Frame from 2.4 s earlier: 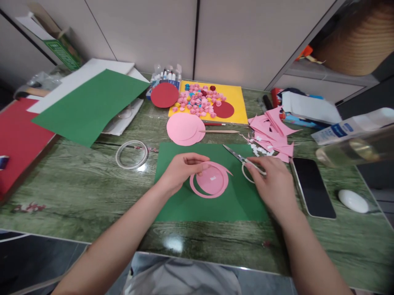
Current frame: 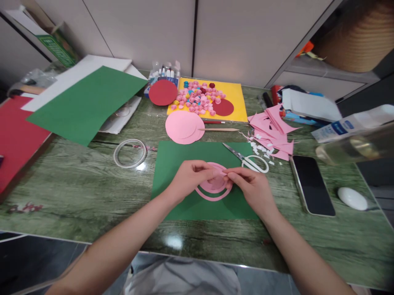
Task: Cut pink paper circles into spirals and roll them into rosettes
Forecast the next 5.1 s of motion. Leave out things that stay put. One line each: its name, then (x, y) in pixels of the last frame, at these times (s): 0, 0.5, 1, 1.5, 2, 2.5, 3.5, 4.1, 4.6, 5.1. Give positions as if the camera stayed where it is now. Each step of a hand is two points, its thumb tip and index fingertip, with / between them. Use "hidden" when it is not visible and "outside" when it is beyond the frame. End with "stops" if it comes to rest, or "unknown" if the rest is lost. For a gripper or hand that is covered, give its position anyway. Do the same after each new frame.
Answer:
left hand: (219, 172)/(217, 176) (217, 170)/(215, 174) (217, 171)/(216, 174) (220, 176)/(222, 179) stops

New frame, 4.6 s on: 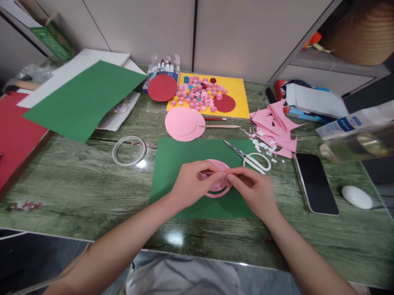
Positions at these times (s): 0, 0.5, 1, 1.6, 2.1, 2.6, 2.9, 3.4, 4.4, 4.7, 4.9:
left hand: (222, 175)/(222, 177) (223, 176)/(223, 178) (224, 178)/(225, 179) (225, 180)/(227, 179) (226, 181)/(228, 181) (228, 184)/(231, 181) (230, 184)/(232, 176) (227, 187)/(232, 178) (228, 194)/(235, 188) (236, 198)/(235, 190) (236, 200)/(235, 192)
right hand: (228, 177)/(224, 176) (228, 178)/(225, 177) (227, 179)/(226, 180) (227, 181)/(231, 183) (228, 181)/(231, 184) (231, 179)/(228, 175) (235, 171)/(233, 171) (232, 176)/(237, 179) (223, 187)/(240, 187) (223, 187)/(243, 189) (220, 189)/(245, 191)

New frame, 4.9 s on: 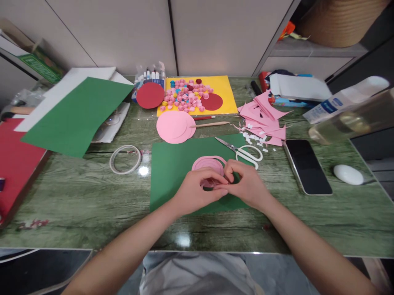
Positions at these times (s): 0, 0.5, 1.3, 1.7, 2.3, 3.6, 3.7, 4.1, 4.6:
left hand: (228, 192)/(227, 185) (229, 194)/(226, 192) (218, 174)/(222, 175) (218, 178)/(226, 177) (221, 181)/(219, 160) (224, 187)/(222, 177) (224, 187)/(222, 176) (219, 180)/(217, 168) (221, 181)/(219, 167)
right hand: (213, 184)/(236, 183) (216, 185)/(235, 190) (219, 175)/(241, 182) (221, 177)/(238, 181) (224, 173)/(221, 171) (220, 183)/(224, 186) (220, 183)/(224, 185) (222, 178)/(213, 174) (221, 175)/(220, 175)

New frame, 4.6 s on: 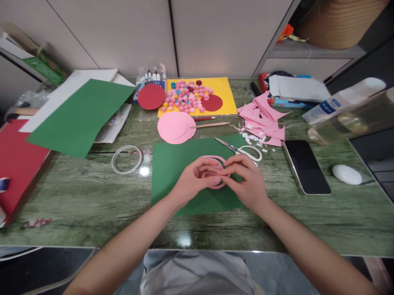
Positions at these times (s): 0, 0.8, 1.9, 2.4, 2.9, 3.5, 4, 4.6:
left hand: (221, 180)/(218, 166) (223, 186)/(221, 175) (218, 176)/(216, 166) (222, 183)/(220, 172) (222, 184)/(220, 172) (219, 178)/(216, 166) (219, 178)/(216, 165) (222, 183)/(219, 171)
right hand: (220, 174)/(219, 175) (219, 179)/(223, 183) (220, 173)/(217, 172) (218, 178)/(223, 181) (218, 178)/(223, 182) (219, 177)/(217, 177) (220, 173)/(213, 171) (218, 176)/(222, 180)

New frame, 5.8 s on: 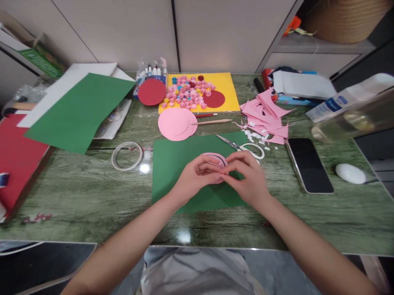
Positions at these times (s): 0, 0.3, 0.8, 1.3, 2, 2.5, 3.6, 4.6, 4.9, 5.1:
right hand: (222, 172)/(224, 174) (221, 174)/(223, 179) (222, 173)/(213, 169) (222, 171)/(217, 170) (222, 174)/(221, 175) (222, 173)/(213, 171) (221, 175)/(210, 170) (220, 175)/(224, 178) (220, 175)/(223, 177) (220, 174)/(220, 174)

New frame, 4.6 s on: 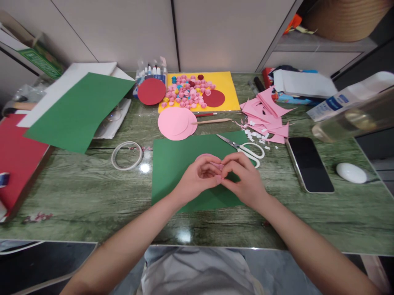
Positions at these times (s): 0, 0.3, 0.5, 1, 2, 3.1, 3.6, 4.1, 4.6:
left hand: (224, 180)/(222, 165) (224, 178)/(222, 164) (219, 174)/(218, 161) (220, 174)/(218, 161) (224, 178)/(222, 164) (224, 178)/(221, 163) (215, 157)/(211, 141) (217, 149)/(213, 136) (218, 152)/(216, 138)
right hand: (220, 174)/(224, 178) (220, 174)/(223, 177) (220, 174)/(220, 174) (221, 172)/(213, 170) (220, 174)/(223, 176) (219, 174)/(221, 176) (217, 158)/(210, 154) (218, 148)/(212, 145) (218, 150)/(217, 150)

